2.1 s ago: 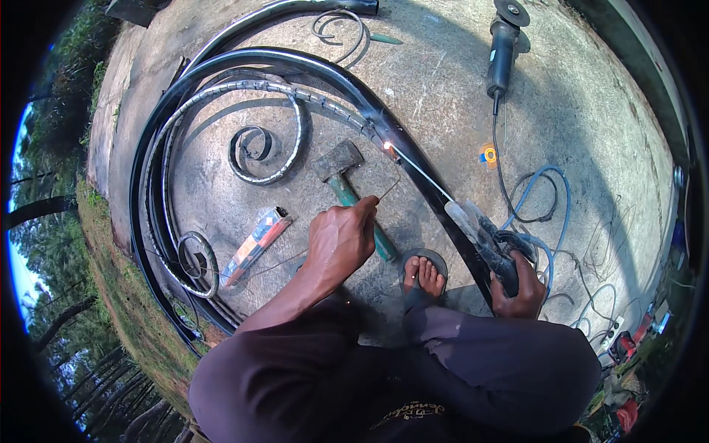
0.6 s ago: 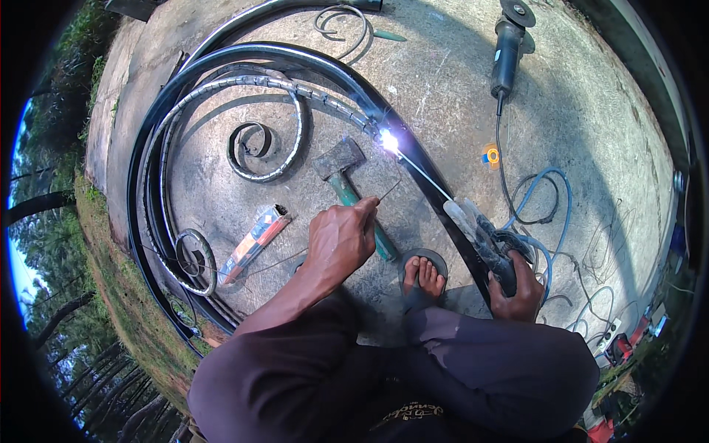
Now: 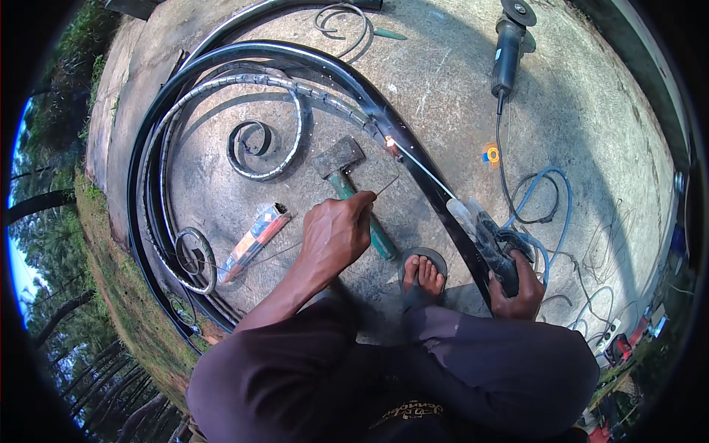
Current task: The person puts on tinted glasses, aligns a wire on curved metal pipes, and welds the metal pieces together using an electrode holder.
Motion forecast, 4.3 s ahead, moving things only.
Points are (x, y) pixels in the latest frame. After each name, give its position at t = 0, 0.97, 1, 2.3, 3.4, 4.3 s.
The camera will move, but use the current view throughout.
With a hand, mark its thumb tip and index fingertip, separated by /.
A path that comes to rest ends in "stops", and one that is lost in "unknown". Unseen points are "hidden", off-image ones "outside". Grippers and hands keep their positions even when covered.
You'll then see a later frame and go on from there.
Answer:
thin metal wire: (304, 240) (303, 225) (302, 225) (301, 224) (303, 223) (281, 224)
left hand: (367, 209)/(370, 200) (352, 210)/(360, 196) (353, 208)/(361, 196) (354, 206)/(363, 193) (357, 204)/(364, 194) (341, 200)/(347, 186)

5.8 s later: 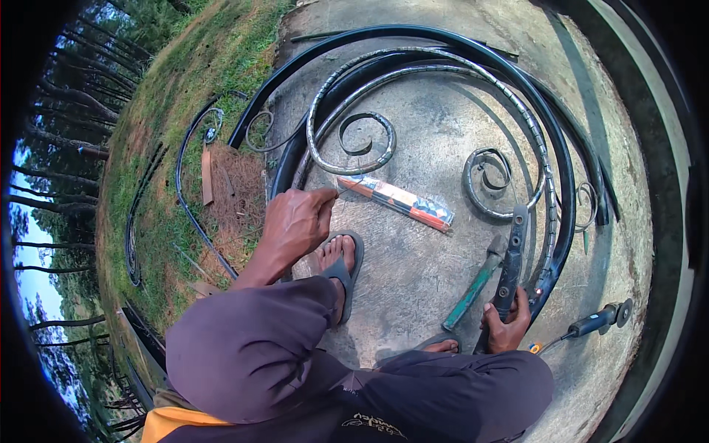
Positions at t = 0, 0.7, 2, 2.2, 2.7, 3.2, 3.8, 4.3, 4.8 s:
welding electrode holder: (512, 264) (646, 380) hidden hidden outside (489, 415) (486, 407) stops
thin metal wire: (316, 202) (386, 123) (471, 163) (456, 160) hidden hidden hidden hidden hidden
left hand: (328, 204)/(333, 196) (386, 119)/(392, 117) (492, 207)/(490, 203) (484, 209)/(480, 207) (497, 195)/(493, 197) (519, 242)/(517, 244) (495, 245)/(494, 248) (479, 261)/(476, 264) (483, 259)/(482, 261)
right hand: (489, 307)/(510, 284) (583, 423)/(620, 415) (593, 366)/(611, 382) (548, 427)/(550, 442) (464, 420)/(460, 419) (492, 393)/(490, 390) (456, 388)/(453, 389) (315, 376)/(312, 374) (326, 372)/(323, 370)

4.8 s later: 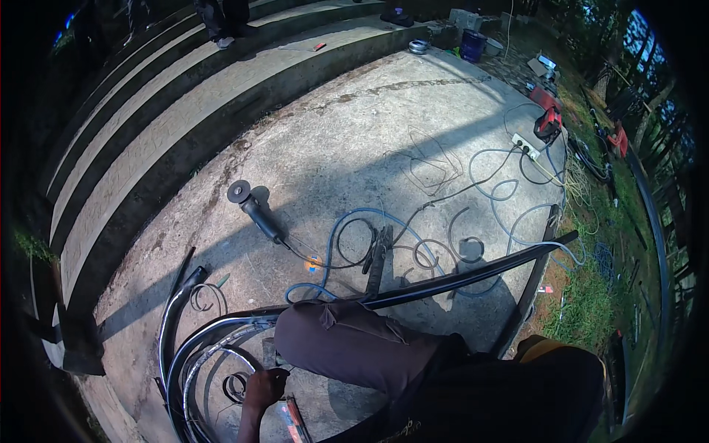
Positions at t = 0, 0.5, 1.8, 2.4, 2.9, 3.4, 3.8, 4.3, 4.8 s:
thin metal wire: hidden hidden (258, 403) (224, 418) (224, 418) hidden hidden hidden hidden
left hand: (284, 378)/(287, 375) (272, 372)/(273, 372) (299, 400)/(291, 390) outside unknown
right hand: (470, 361)/(472, 360) (457, 355)/(455, 348) (309, 370)/(292, 367) (193, 399)/(163, 376) unknown

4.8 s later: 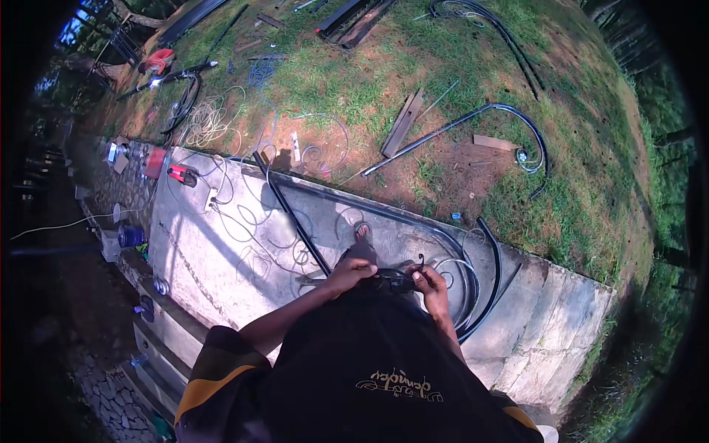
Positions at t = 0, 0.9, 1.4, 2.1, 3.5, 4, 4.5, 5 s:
tinted glasses: (395, 278) (304, 226) (317, 237) (340, 259) (346, 317) (347, 322) (348, 327) (343, 335)
left hand: (376, 268)/(378, 274) (297, 239)/(295, 242) (316, 254)/(316, 256) (348, 275)/(345, 278) (355, 329)/(356, 330) (358, 338)/(356, 338) (364, 336)/(356, 338) (362, 341)/(355, 349)
right hand: (416, 273)/(412, 271) (297, 205)/(301, 211) (305, 225)/(308, 226) (330, 253)/(328, 256) (336, 316)/(334, 314) (332, 322)/(334, 320) (329, 326)/(334, 319) (326, 337)/(330, 330)

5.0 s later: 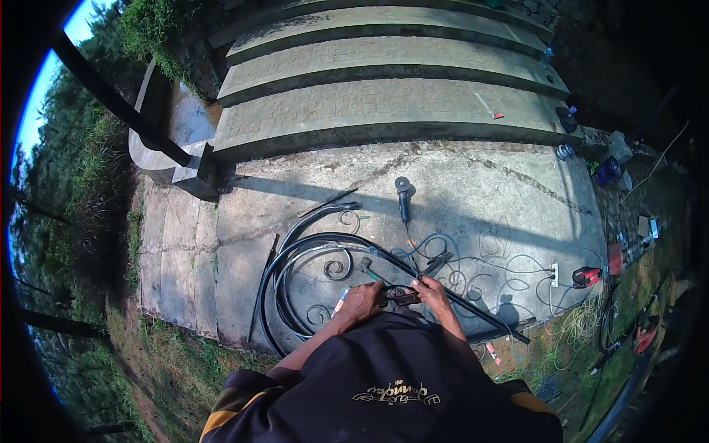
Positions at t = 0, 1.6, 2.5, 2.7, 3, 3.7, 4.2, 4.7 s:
tinted glasses: (399, 296) (485, 354) hidden hidden hidden hidden hidden hidden
left hand: (379, 303)/(381, 287) outside/(397, 434) unknown
right hand: (413, 281)/(412, 287) (588, 338)/(583, 294) unknown

